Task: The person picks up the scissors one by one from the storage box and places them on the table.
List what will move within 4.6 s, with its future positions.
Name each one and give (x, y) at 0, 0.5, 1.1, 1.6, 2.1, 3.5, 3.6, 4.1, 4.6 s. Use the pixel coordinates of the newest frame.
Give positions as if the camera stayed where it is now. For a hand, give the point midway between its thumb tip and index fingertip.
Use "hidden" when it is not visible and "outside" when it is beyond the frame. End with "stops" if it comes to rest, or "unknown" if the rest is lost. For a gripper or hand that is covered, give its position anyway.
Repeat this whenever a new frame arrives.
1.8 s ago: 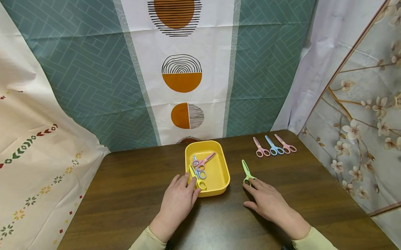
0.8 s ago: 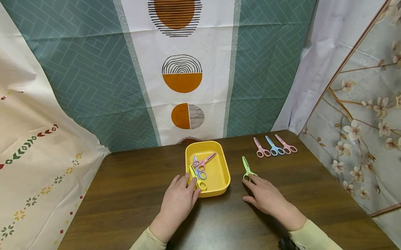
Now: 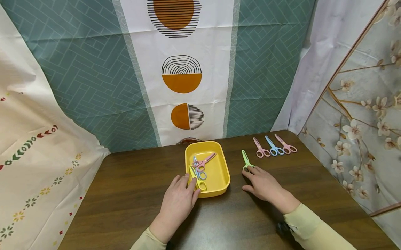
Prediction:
green scissors: (247, 162) (245, 157) (244, 152) stops
right hand: (241, 180) (239, 173) (239, 166) (239, 164) (240, 164) (239, 161) (238, 160) (227, 160) (214, 162)

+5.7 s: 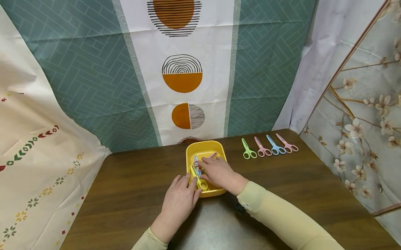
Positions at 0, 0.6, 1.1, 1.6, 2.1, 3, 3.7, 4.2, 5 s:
pink scissors: (206, 160) (207, 160) (207, 160) (209, 160) (210, 161) (209, 161) (209, 162) (209, 161) (221, 157)
right hand: (197, 170) (195, 170) (195, 169) (198, 170) (199, 170) (199, 173) (199, 174) (201, 173) (215, 168)

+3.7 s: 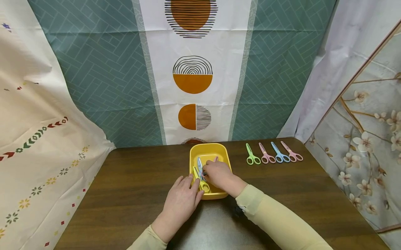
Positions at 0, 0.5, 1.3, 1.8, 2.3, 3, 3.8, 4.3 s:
pink scissors: (214, 164) (214, 163) (227, 160) (246, 166) (251, 175) (249, 184) stops
right hand: (202, 176) (204, 175) (219, 171) (238, 175) (243, 185) (241, 197) (243, 197) (243, 204)

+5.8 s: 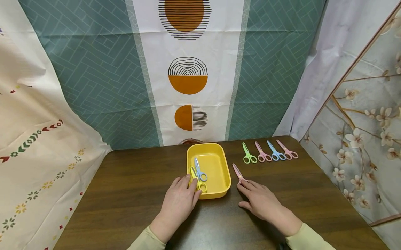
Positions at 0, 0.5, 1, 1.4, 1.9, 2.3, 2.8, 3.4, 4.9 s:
pink scissors: (240, 176) (237, 169) (234, 162) (233, 158) (234, 154) stops
right hand: (237, 195) (233, 186) (228, 178) (227, 171) (228, 167) (228, 166) (228, 166) (229, 164) (207, 175)

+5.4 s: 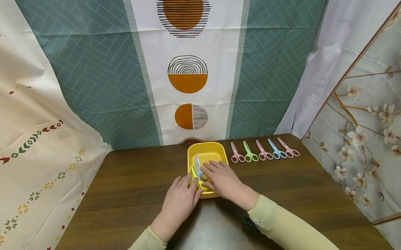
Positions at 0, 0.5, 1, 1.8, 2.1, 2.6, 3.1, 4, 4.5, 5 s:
yellow scissors: (198, 178) (198, 178) (198, 178) (198, 178) (198, 178) (198, 178) (204, 179) (205, 178) (206, 173) (210, 167)
right hand: (200, 177) (198, 176) (200, 179) (207, 180) (209, 178) (204, 184) (205, 187) (205, 186) (205, 181) (208, 177)

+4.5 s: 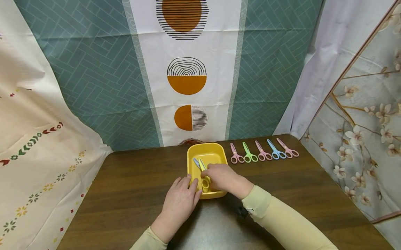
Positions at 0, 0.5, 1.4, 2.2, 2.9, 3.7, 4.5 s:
yellow scissors: (205, 173) (209, 167) (233, 169) (251, 182) (253, 187) stops
right hand: (205, 182) (207, 177) (232, 180) (249, 194) (253, 199) (250, 200) (245, 209)

